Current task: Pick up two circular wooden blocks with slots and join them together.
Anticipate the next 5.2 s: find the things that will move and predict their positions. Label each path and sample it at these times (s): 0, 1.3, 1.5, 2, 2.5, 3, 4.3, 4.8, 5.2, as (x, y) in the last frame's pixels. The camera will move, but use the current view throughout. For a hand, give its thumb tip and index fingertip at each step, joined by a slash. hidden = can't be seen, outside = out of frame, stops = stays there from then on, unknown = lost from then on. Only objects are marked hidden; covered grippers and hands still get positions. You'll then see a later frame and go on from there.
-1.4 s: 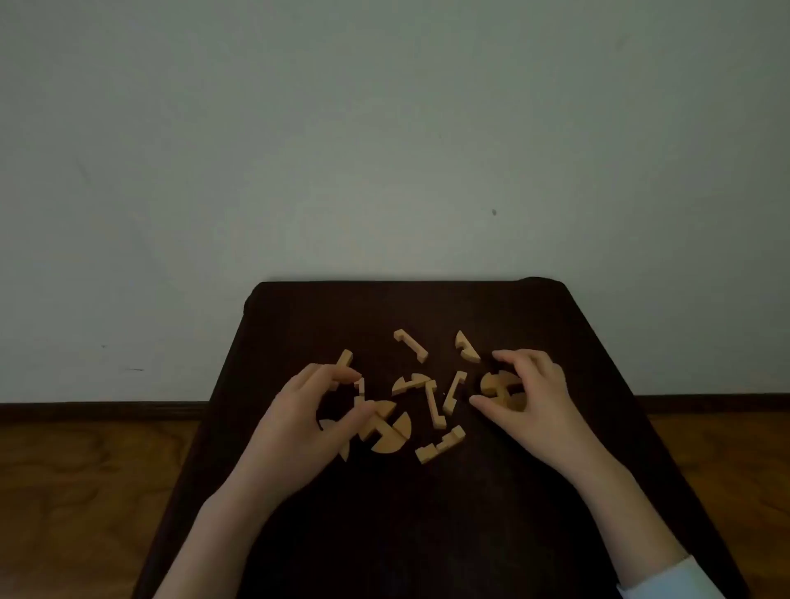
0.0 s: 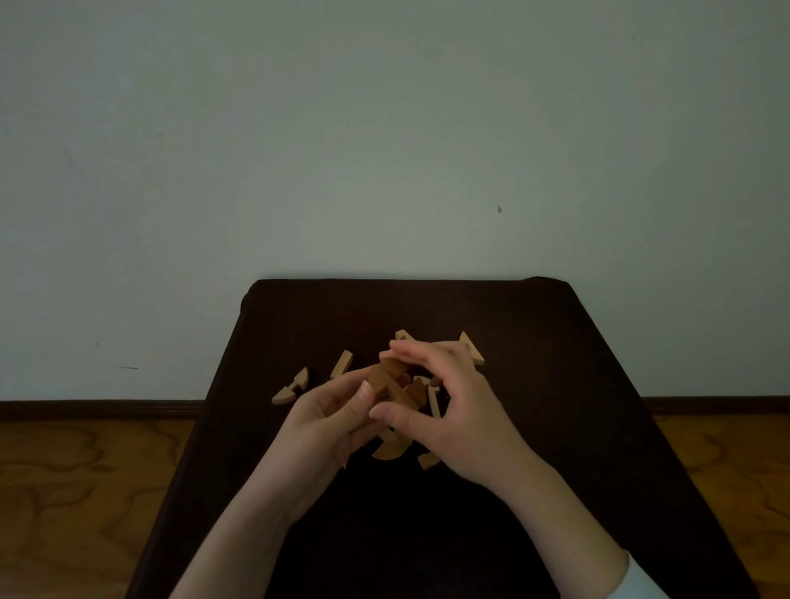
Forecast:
round slotted wooden disc: (397, 385) (353, 371) (350, 371) (350, 373) (351, 370) (351, 375) (362, 380) (357, 364) (357, 365)
notched wooden bar: (406, 337) (406, 337) (406, 337) (411, 344) (410, 334) (338, 356) (342, 371) (328, 355) (330, 356)
left hand: (370, 387)/(397, 370) (330, 363)/(361, 351) (327, 364)/(358, 351) (327, 363)/(358, 351) (325, 374)/(353, 354) (341, 373)/(356, 349) (347, 380)/(367, 354) (337, 363)/(349, 327) (335, 364)/(349, 329)
right hand: (374, 408)/(382, 342) (464, 396)/(447, 368) (460, 375)/(448, 355) (411, 345)/(422, 337) (430, 337)/(424, 334) (389, 358)/(382, 370) (352, 372)/(365, 379) (376, 351)/(361, 364) (376, 381)/(365, 359)

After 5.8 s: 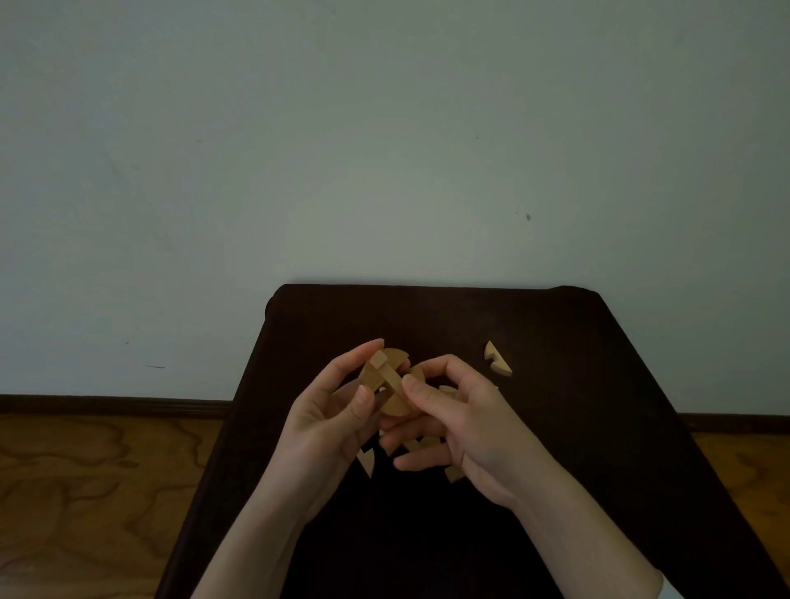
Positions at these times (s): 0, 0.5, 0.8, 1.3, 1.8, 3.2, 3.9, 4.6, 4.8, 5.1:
half-moon notched wooden piece: (497, 358) (497, 358) (497, 358) (497, 358) (498, 354) (374, 362) (359, 359) (345, 360) (352, 358) (358, 357)
left hand: (376, 381)/(386, 341) (388, 390)/(399, 352) (382, 384)/(397, 349) (369, 384)/(379, 343) (372, 387)/(380, 345) (369, 386)/(378, 343) (372, 389)/(376, 344) (368, 387)/(370, 341) (375, 391)/(378, 350) (381, 391)/(380, 343)
right hand: (399, 380)/(394, 376) (395, 381)/(394, 392) (391, 374)/(396, 389) (487, 356)/(493, 344) (479, 363)/(487, 319) (368, 395)/(380, 344) (365, 392)/(370, 323) (370, 382)/(364, 340) (371, 382)/(371, 326) (370, 386)/(373, 332)

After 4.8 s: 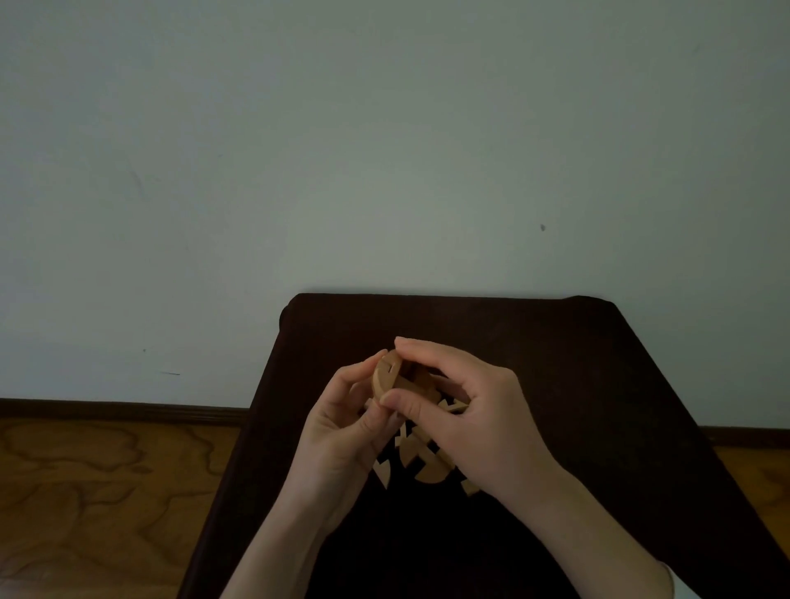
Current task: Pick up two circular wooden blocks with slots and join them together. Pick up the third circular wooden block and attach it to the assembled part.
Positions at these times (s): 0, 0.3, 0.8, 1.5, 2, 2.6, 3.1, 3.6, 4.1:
round slotted wooden disc: (406, 384) (408, 384) (405, 387) (411, 386) (406, 397) (389, 380) (356, 363) (328, 353) (339, 355)
notched wooden bar: (411, 387) (412, 387) (401, 386) (415, 393) (409, 395) (386, 378) (354, 362) (326, 350) (337, 355)
half-moon notched wooden piece: (386, 374) (389, 374) (385, 377) (389, 380) (390, 391) (366, 377) (329, 361) (301, 351) (316, 354)
left hand: (396, 403)/(396, 361) (402, 403)/(398, 354) (399, 403)/(401, 348) (397, 398)/(407, 355) (399, 398)/(405, 358) (369, 385)/(377, 345) (332, 373)/(343, 332) (303, 362)/(316, 323) (315, 367)/(326, 327)
right hand: (391, 394)/(389, 337) (389, 398)/(392, 343) (406, 384)/(393, 348) (391, 398)/(391, 356) (419, 376)/(405, 346) (438, 447)/(432, 411) (412, 482)/(414, 410) (406, 482)/(410, 407) (524, 418)/(498, 394)

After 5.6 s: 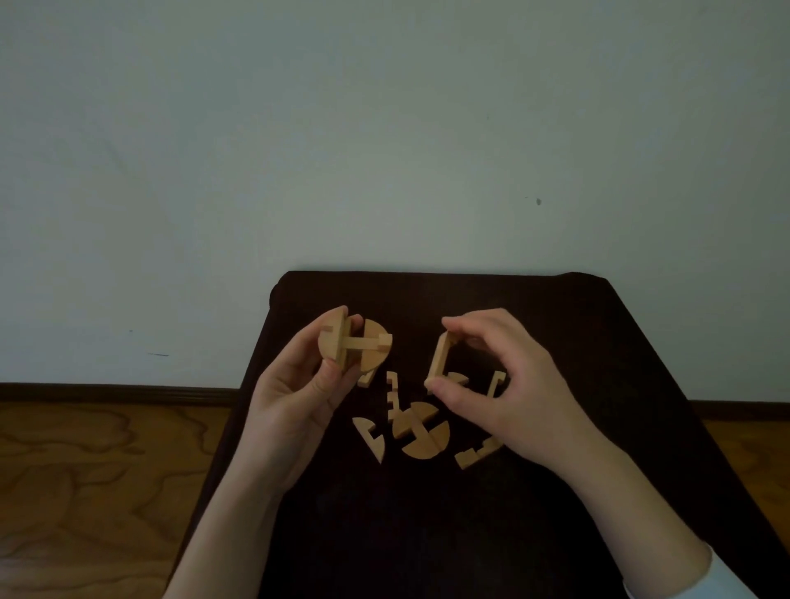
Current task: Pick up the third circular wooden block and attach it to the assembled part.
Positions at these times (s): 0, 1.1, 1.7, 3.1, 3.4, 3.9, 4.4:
notched wooden bar: (439, 357) (473, 393) (476, 387) stops
half-moon notched wooden piece: (369, 438) (369, 438) (369, 438) (419, 339) (376, 341) (380, 344) (389, 343)
left hand: (341, 352)/(347, 310) (336, 353)/(343, 309) (336, 351)/(341, 309) (340, 352)/(347, 310) (346, 359)/(352, 314) (351, 361)/(356, 313) (355, 361)/(359, 313)
right hand: (426, 379)/(434, 315) (460, 414)/(466, 361) (369, 463)/(345, 404) (396, 370)/(410, 307) (352, 375)/(361, 307) (357, 372)/(362, 309) (372, 382)/(380, 313)

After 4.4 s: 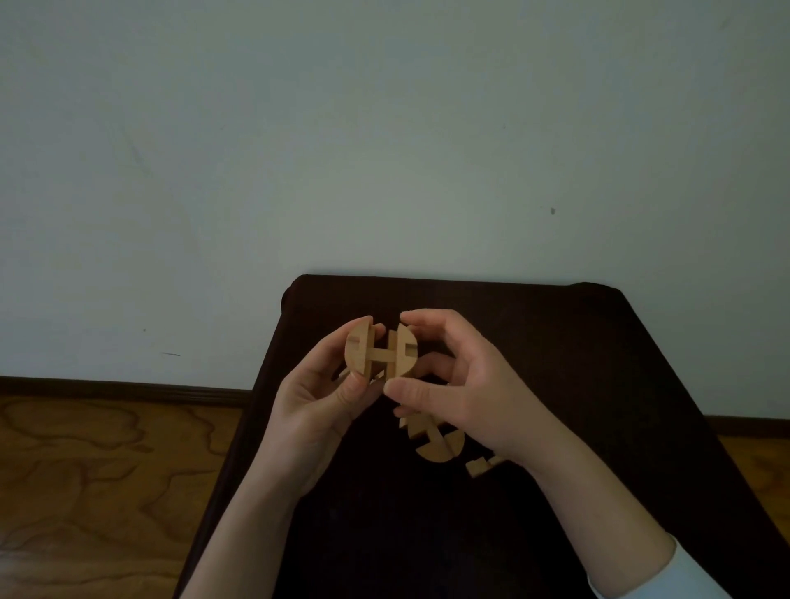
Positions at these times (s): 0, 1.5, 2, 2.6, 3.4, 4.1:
half-moon notched wooden piece: (358, 346) (367, 349) stops
notched wooden bar: (490, 396) (490, 396) (490, 396) (492, 396) (492, 394) (498, 375)
half-moon notched wooden piece: (406, 351) (412, 357) (418, 358) stops
left hand: (372, 367)/(375, 320) (384, 373)/(387, 321) (388, 375)/(390, 322) stops
right hand: (388, 388)/(396, 320) (438, 474)/(439, 372) (437, 463)/(436, 399) (477, 409)/(482, 360) (480, 394)/(478, 399) (501, 385)/(484, 362)

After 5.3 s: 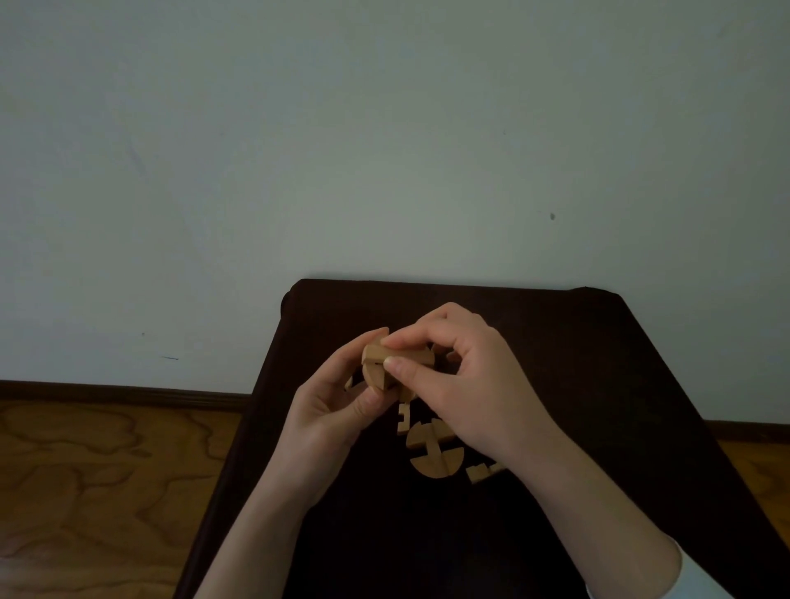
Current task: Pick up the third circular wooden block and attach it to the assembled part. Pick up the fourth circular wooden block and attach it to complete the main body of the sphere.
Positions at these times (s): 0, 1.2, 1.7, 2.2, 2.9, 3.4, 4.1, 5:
round slotted wooden disc: (396, 372) (400, 373) (400, 374) (401, 374) (405, 375) (408, 380) (415, 386) (402, 371)
half-moon notched wooden piece: (374, 364) (378, 362) (378, 363) (379, 363) (383, 363) (385, 367) (394, 375) (380, 362)
notched wooden bar: (397, 354) (400, 358) (400, 361) (401, 362) (404, 362) (405, 364) (414, 373) (404, 359)
half-moon notched wooden piece: hidden (422, 377) (423, 373) (423, 374) (428, 375) (427, 381) (436, 388) (426, 367)
left hand: (389, 380)/(389, 330) (397, 386)/(395, 330) (398, 388)/(396, 333) (400, 387)/(395, 332) (401, 387)/(399, 334) (400, 388)/(398, 335) (409, 392)/(407, 342) (391, 383)/(390, 333)
right hand: (383, 360)/(374, 341) (417, 350)/(403, 355) (415, 349)/(404, 358) (419, 348)/(392, 347) (413, 342)/(395, 350) (388, 343)/(393, 354) (410, 344)/(404, 364) (411, 481)/(417, 398)

